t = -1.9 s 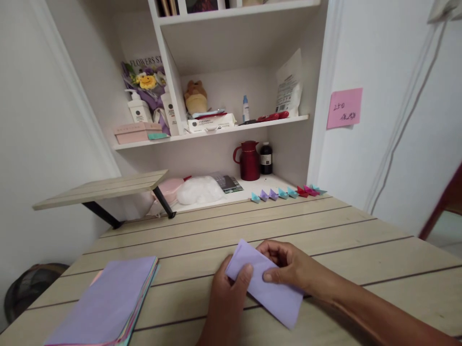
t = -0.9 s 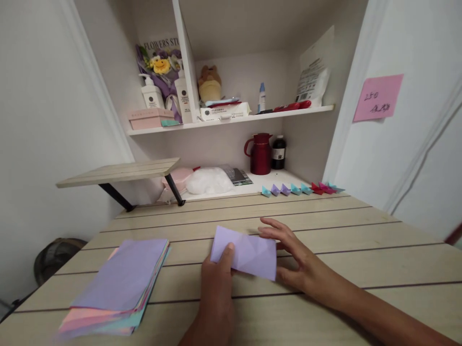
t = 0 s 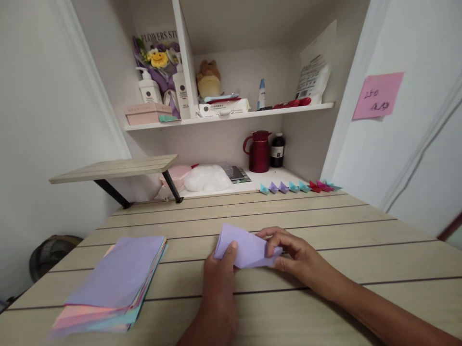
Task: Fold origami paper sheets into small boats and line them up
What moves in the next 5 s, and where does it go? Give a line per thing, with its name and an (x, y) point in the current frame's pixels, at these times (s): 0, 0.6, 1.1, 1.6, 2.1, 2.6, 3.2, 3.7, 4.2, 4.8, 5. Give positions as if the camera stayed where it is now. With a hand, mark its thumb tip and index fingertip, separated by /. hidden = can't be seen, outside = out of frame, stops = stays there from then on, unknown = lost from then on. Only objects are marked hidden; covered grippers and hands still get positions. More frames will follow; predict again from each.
folded purple origami paper: (246, 248) (252, 247) (259, 249) (272, 239) (284, 286) (255, 255) (255, 246) (251, 244) (259, 249) (270, 239) (264, 244)
left hand: (237, 241)/(239, 243) (259, 255)/(250, 245) (246, 245)/(228, 227) (231, 232)/(241, 245) (266, 263)/(274, 270) (245, 245)/(250, 245) (257, 250)/(262, 255) (256, 253)/(256, 256) (254, 259)/(252, 274) (254, 253)/(243, 238) (260, 253)/(257, 250)
right hand: (267, 262)/(271, 261) (264, 256)/(267, 239) (267, 262)/(282, 261) (270, 248)/(266, 242) (274, 264)/(268, 268) (274, 258)/(257, 259) (266, 249)/(277, 254) (266, 243)/(265, 228) (266, 262)/(260, 243) (271, 235)/(279, 245) (265, 242)/(273, 252)

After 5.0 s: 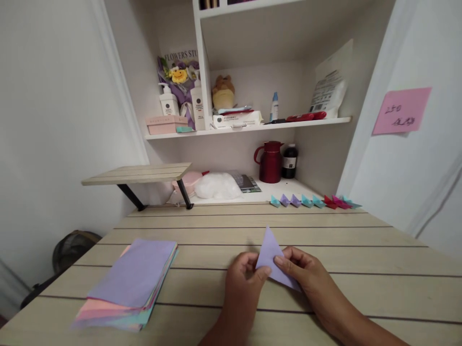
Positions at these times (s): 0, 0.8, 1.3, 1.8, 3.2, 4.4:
folded purple origami paper: (274, 259) (277, 270) (278, 267) (279, 266) (285, 284) (289, 293)
left hand: (271, 269)/(267, 265) (267, 263)/(261, 279) (259, 259)/(260, 274) (264, 265)/(264, 273) (268, 264)/(262, 283) (271, 294)/(276, 275)
right hand: (276, 258)/(284, 269) (270, 265)/(269, 266) (270, 260)/(271, 264) (270, 260)/(277, 266) (294, 256)/(284, 239) (287, 289)/(283, 280)

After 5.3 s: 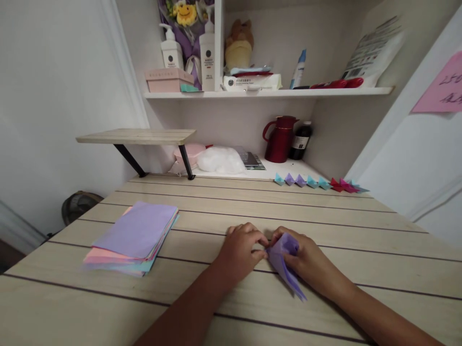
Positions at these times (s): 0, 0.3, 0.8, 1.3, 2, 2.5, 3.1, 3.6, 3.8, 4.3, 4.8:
folded purple origami paper: (284, 261) (283, 262) (287, 272) (294, 279) (277, 261) (284, 263) (290, 263) (283, 284) (278, 276) (283, 247) (284, 249)
left hand: (267, 257)/(269, 248) (269, 258)/(269, 248) (267, 257)/(264, 244) (260, 252)/(269, 247) (246, 241)/(256, 237) (256, 260)/(283, 254) (263, 256)/(281, 248) (258, 250)/(276, 244) (253, 245)/(269, 243) (247, 244)/(270, 243) (254, 254)/(273, 256)
right hand: (280, 254)/(275, 250) (283, 256)/(277, 245) (295, 264)/(293, 256) (295, 272)/(283, 266) (288, 254)/(278, 246) (300, 262)/(279, 249) (312, 267)/(287, 239) (286, 277)/(264, 234) (283, 265)/(280, 255) (291, 238)/(294, 235) (300, 247)/(280, 245)

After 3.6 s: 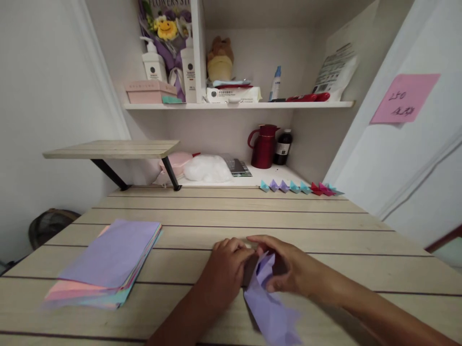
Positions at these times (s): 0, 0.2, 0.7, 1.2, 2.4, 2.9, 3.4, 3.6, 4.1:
folded purple origami paper: (268, 300) (263, 292) (269, 258) (269, 261) (279, 273) (271, 254) (266, 244) (259, 254) (253, 253)
left hand: (243, 264)/(261, 256) (239, 259)/(255, 256) (233, 259)/(255, 256) (240, 268)/(259, 269) (267, 279)/(278, 277) (240, 246)/(242, 230) (254, 249)/(253, 232) (254, 249)/(256, 242) (243, 248)/(250, 245)
right hand: (270, 293)/(249, 247) (268, 278)/(264, 269) (275, 248)/(278, 245) (284, 257)/(265, 257) (269, 258)/(266, 250) (271, 246)/(269, 231) (271, 235)/(271, 232) (264, 243)/(264, 241) (260, 251)/(258, 232)

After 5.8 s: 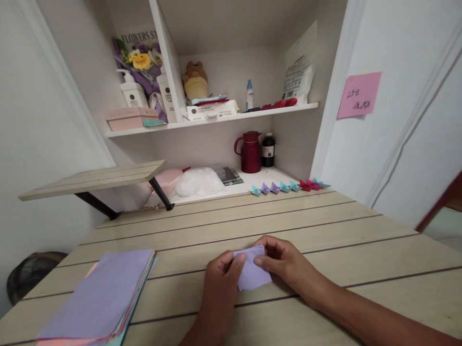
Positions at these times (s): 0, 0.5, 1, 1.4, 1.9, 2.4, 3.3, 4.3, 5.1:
folded purple origami paper: (251, 267) (254, 267) (262, 271) (265, 280) (268, 279) (261, 277) (257, 274) stops
left hand: (246, 255)/(250, 267) (246, 258)/(249, 254) (231, 245)/(243, 254) (256, 283)/(270, 271) (256, 268)/(267, 265) (246, 258)/(258, 259) (252, 280)/(255, 262) (273, 315)/(269, 279) (280, 334)/(273, 281)
right hand: (254, 261)/(256, 258) (260, 246)/(262, 252) (256, 250)/(257, 250) (259, 257)/(256, 254) (286, 282)/(266, 270) (278, 281)/(256, 268) (267, 268)/(262, 270) (289, 289)/(262, 274) (267, 262)/(251, 247)

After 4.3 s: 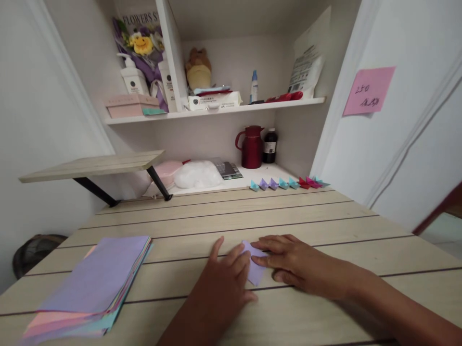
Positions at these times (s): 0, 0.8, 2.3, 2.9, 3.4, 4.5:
folded purple origami paper: (253, 262) (251, 262) (253, 269) (257, 272) (256, 268) (260, 269)
left hand: (260, 302)/(260, 269) (265, 318)/(263, 271) (248, 286)/(243, 258) (245, 282)/(246, 268) (240, 268)/(243, 258) (262, 305)/(265, 266)
right hand: (277, 279)/(253, 264) (258, 252)/(244, 238) (271, 280)/(251, 257) (259, 259)/(263, 263) (255, 253)/(261, 256) (263, 255)/(264, 251)

